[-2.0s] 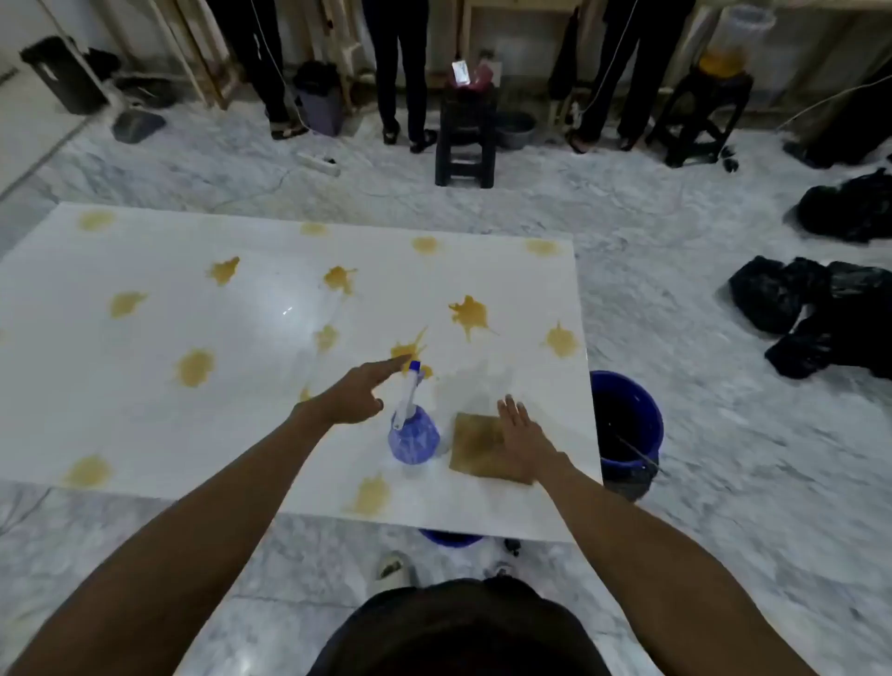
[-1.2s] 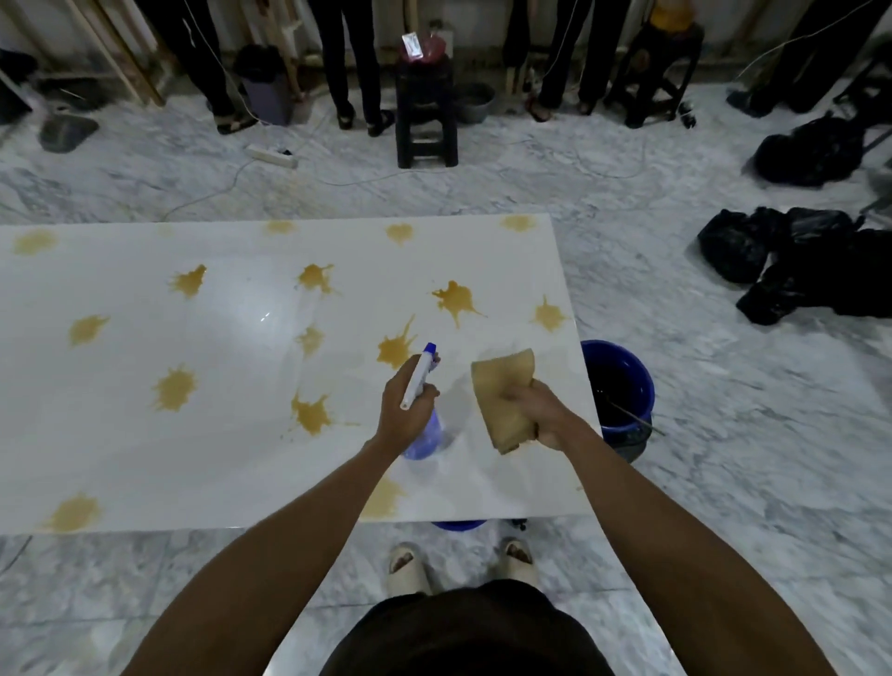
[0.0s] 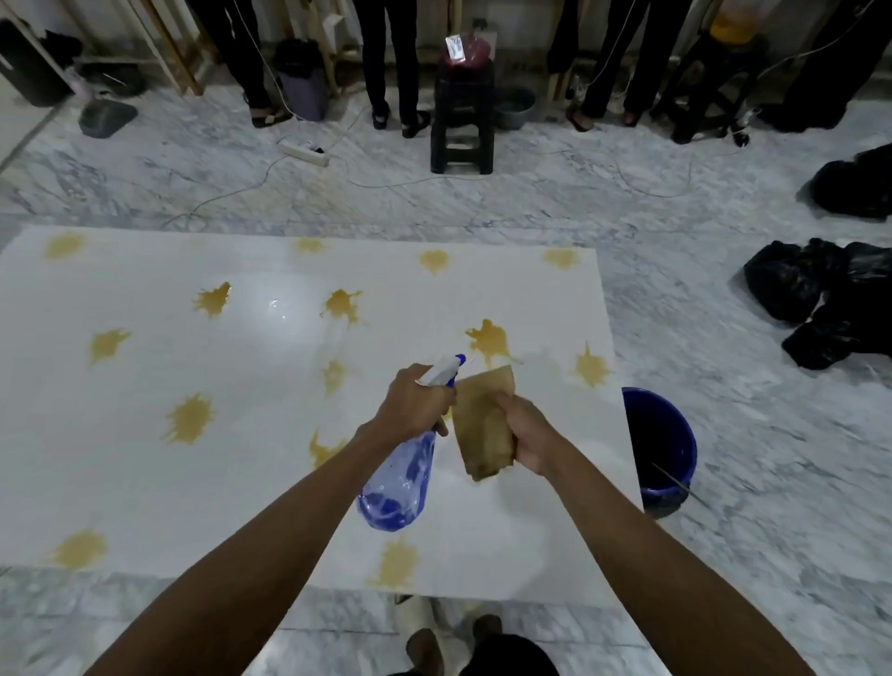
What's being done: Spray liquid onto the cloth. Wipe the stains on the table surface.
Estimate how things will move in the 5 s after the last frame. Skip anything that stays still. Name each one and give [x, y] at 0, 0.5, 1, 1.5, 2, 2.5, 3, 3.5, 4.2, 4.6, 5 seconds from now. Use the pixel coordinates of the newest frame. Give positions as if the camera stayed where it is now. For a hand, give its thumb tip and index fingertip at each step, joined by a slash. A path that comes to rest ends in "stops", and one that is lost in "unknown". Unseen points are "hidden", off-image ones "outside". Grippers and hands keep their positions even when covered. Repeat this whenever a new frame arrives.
blue spray bottle with white trigger head: [407, 460] [441, 393] [422, 506] [405, 488] [384, 443] [324, 651] outside [242, 625] [320, 413] [276, 534] [231, 610]
folded tan cloth: [485, 421] [501, 295] [510, 415] [511, 345] [466, 308] [451, 506] [377, 551] [357, 501] [429, 298] [407, 436] [371, 497]
left hand: [451, 395]/[447, 405] [450, 336]/[461, 337] [442, 443]/[454, 442] [425, 421]/[436, 425] [396, 387]/[408, 384] [363, 581]/[368, 574] outside/[275, 660] [286, 538]/[278, 544] [342, 353]/[343, 363] [309, 465]/[312, 472] [271, 541]/[283, 534]
right hand: [493, 392]/[477, 400] [483, 303]/[482, 285] [488, 435]/[484, 407] [511, 333]/[509, 332] [448, 321]/[457, 298] [434, 526]/[430, 489] [415, 534]/[385, 506] [377, 470]/[355, 466] [413, 315]/[415, 293] [388, 459]/[389, 428] [376, 509]/[376, 494]

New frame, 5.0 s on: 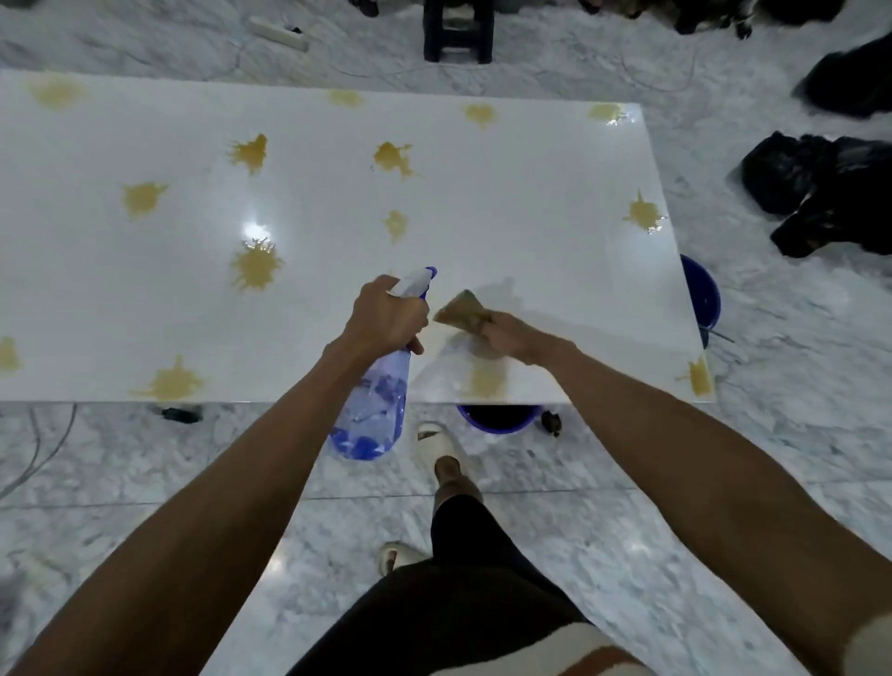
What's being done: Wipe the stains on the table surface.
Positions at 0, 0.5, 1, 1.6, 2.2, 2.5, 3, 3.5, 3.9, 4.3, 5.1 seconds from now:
blue spray bottle with white trigger head: [381, 382] [345, 208] [335, 203] [306, 373] [304, 196] [302, 225] [263, 415] [182, 380] [141, 291] [169, 208] [177, 232]
folded tan cloth: [467, 315] [441, 125] [419, 147] [409, 341] [385, 105] [392, 161] [367, 381] [319, 252] [255, 176] [257, 172] [334, 200]
left hand: [419, 312]/[416, 319] [371, 141]/[369, 163] [352, 148]/[354, 164] [335, 313]/[339, 323] [321, 137]/[328, 148] [319, 167]/[326, 178] [295, 351]/[294, 360] [222, 282]/[233, 296] [181, 195]/[176, 216] [194, 140]/[202, 154] [195, 171]/[217, 180]
right hand: [473, 324]/[464, 319] [437, 106]/[436, 123] [403, 161]/[403, 140] [389, 366]/[387, 337] [382, 111]/[388, 114] [375, 176]/[386, 154] [343, 406]/[342, 379] [335, 225]/[315, 229] [269, 144]/[249, 159] [261, 137]/[251, 160] [318, 218]/[319, 196]

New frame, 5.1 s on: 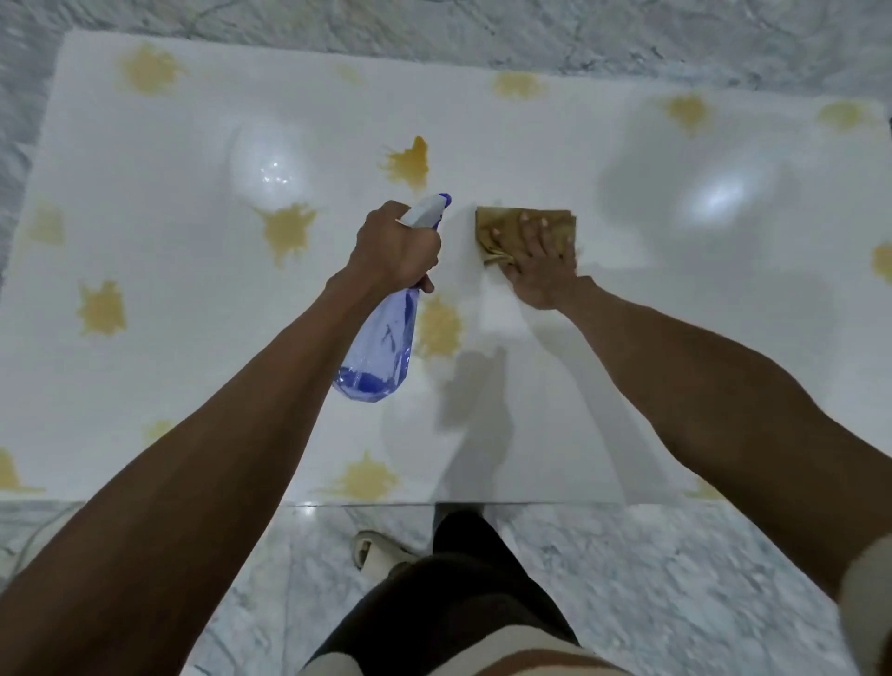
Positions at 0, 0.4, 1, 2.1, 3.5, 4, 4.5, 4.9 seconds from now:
blue spray bottle with white trigger head: [389, 318] [390, 493] [347, 281] [321, 498] [253, 505] [145, 589] [94, 415] [117, 252]
folded tan cloth: [525, 240] [527, 437] [467, 104] [450, 406] [415, 374] [321, 402] [216, 253] [276, 188]
left hand: [422, 243]/[429, 241] [444, 422]/[438, 414] [378, 196]/[383, 205] [368, 426]/[370, 427] [287, 433]/[305, 413] [182, 506]/[212, 481] [112, 298]/[120, 321] [146, 157]/[149, 160]
right hand: [505, 263]/[502, 230] [505, 460]/[499, 425] [469, 103]/[467, 114] [428, 431]/[424, 392] [389, 404]/[391, 363] [338, 383]/[318, 373] [231, 215]/[205, 222] [267, 141]/[267, 166]

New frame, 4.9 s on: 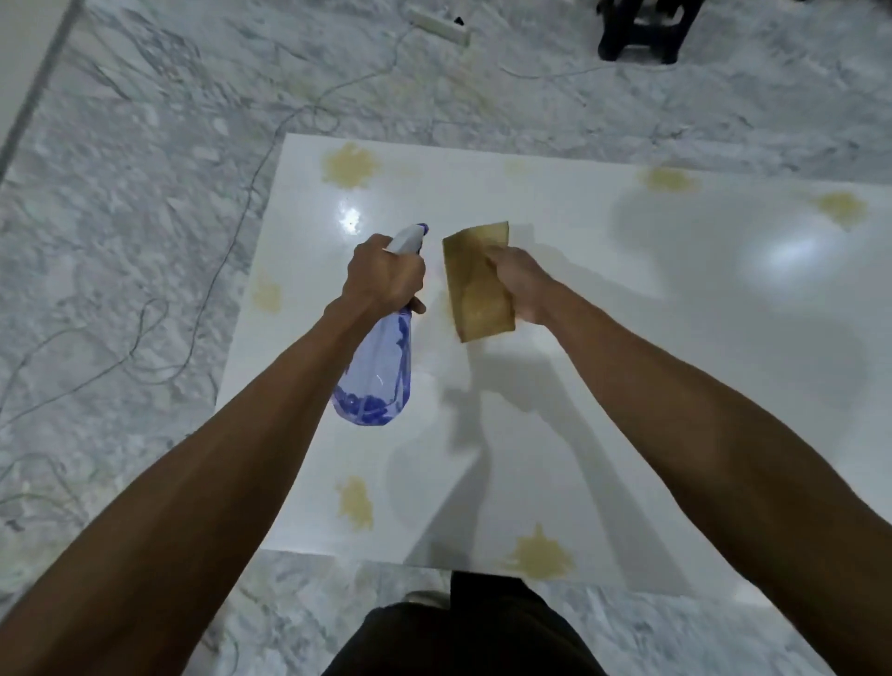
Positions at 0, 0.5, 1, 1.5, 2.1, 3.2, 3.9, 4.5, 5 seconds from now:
blue spray bottle with white trigger head: [382, 343] [384, 316] [339, 471] [312, 411] [297, 393] [130, 595] [251, 342] [224, 332] [149, 456]
folded tan cloth: [479, 280] [514, 222] [469, 412] [479, 238] [443, 298] [294, 429] [404, 249] [374, 245] [330, 388]
left hand: [415, 267]/[418, 269] [411, 252]/[411, 245] [375, 406]/[380, 406] [348, 338]/[355, 346] [324, 330]/[333, 333] [170, 513]/[173, 516] [287, 265]/[295, 273] [248, 264]/[256, 279] [182, 378]/[191, 386]
right hand: [484, 244]/[470, 260] [486, 249]/[489, 214] [438, 432]/[439, 395] [475, 223]/[473, 225] [418, 316]/[421, 285] [311, 399]/[286, 393] [390, 222]/[394, 245] [344, 263]/[349, 234] [301, 409]/[303, 375]

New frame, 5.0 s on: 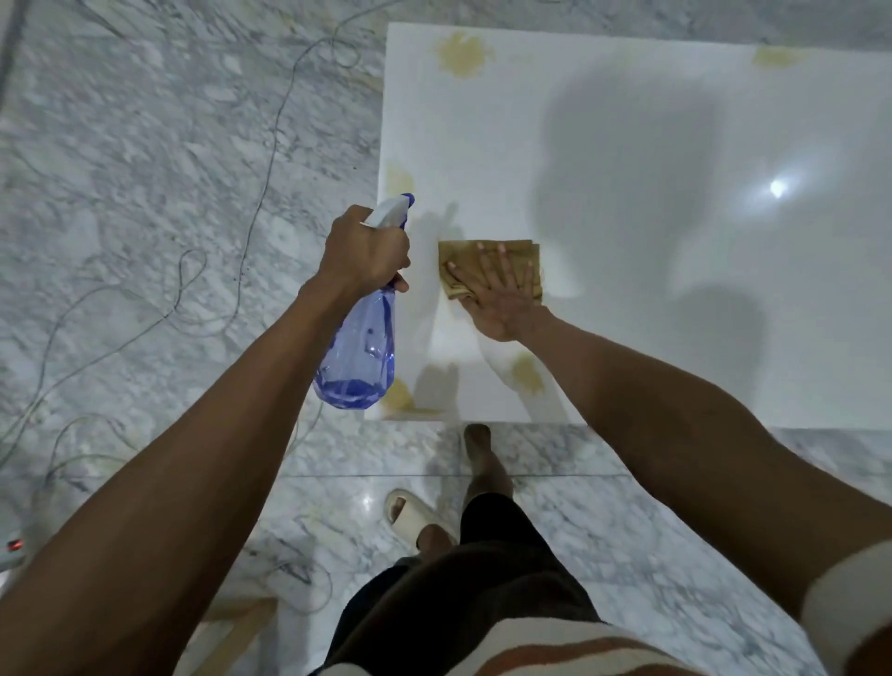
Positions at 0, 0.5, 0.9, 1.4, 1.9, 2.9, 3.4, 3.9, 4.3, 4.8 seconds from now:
blue spray bottle with white trigger head: [365, 321] [353, 355] [363, 258] [335, 352] [282, 457] [313, 326] [314, 238] [275, 100] [283, 107] [283, 134]
folded tan cloth: [489, 270] [509, 238] [483, 122] [474, 272] [446, 325] [450, 192] [413, 155] outside [421, 34] [418, 62]
left hand: [400, 234]/[399, 248] [387, 267]/[389, 272] [381, 176]/[383, 197] [372, 265]/[376, 284] [341, 353]/[334, 381] [378, 209]/[377, 228] [353, 125]/[356, 146] [309, 19]/[311, 48] [311, 46]/[315, 66] [312, 72]/[317, 94]
right hand: [463, 293]/[456, 262] [511, 204]/[507, 225] [462, 137]/[460, 122] [451, 300]/[446, 266] [447, 329]/[417, 325] [482, 135]/[435, 156] [430, 98]/[396, 133] outside [387, 47]/[402, 35] [387, 80]/[396, 55]

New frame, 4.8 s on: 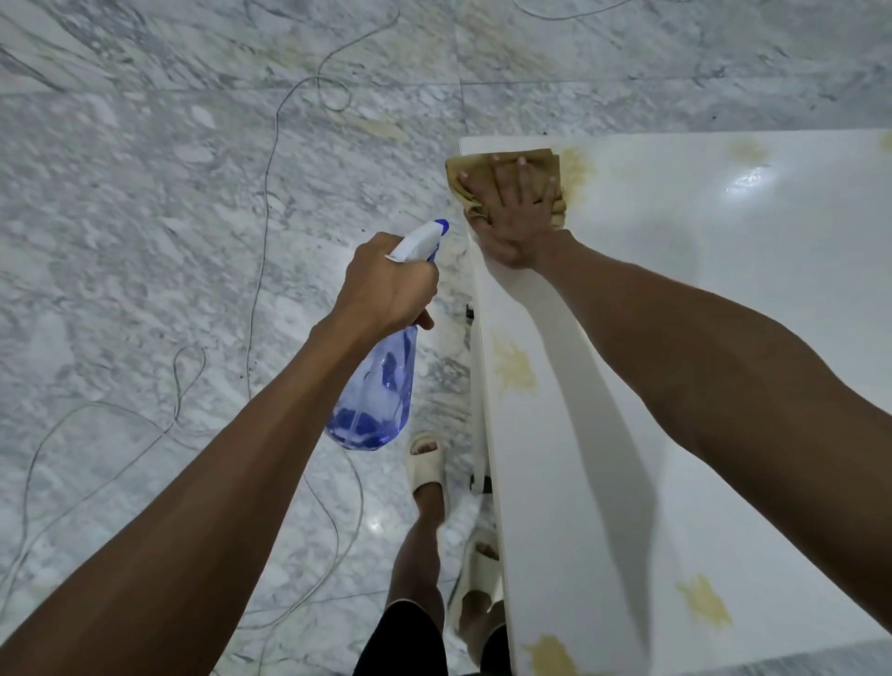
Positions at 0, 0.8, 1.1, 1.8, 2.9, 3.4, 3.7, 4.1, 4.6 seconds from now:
blue spray bottle with white trigger head: [383, 357] [437, 666] outside outside outside [406, 630] [360, 352] [345, 298] [361, 320]
folded tan cloth: [505, 188] [527, 392] [535, 466] outside outside [535, 356] [520, 196] [488, 148] [494, 151]
left hand: [422, 276]/[418, 289] [473, 568]/[466, 577] outside outside outside [499, 445]/[481, 513] [422, 236]/[411, 275] [385, 198]/[391, 227] [387, 237]/[388, 250]
right hand: [468, 215]/[472, 176] [475, 423]/[472, 385] [479, 503]/[472, 462] outside/[527, 663] outside/[599, 631] [633, 291]/[530, 299] [537, 124]/[506, 167] [443, 187]/[462, 141] [454, 136]/[489, 99]

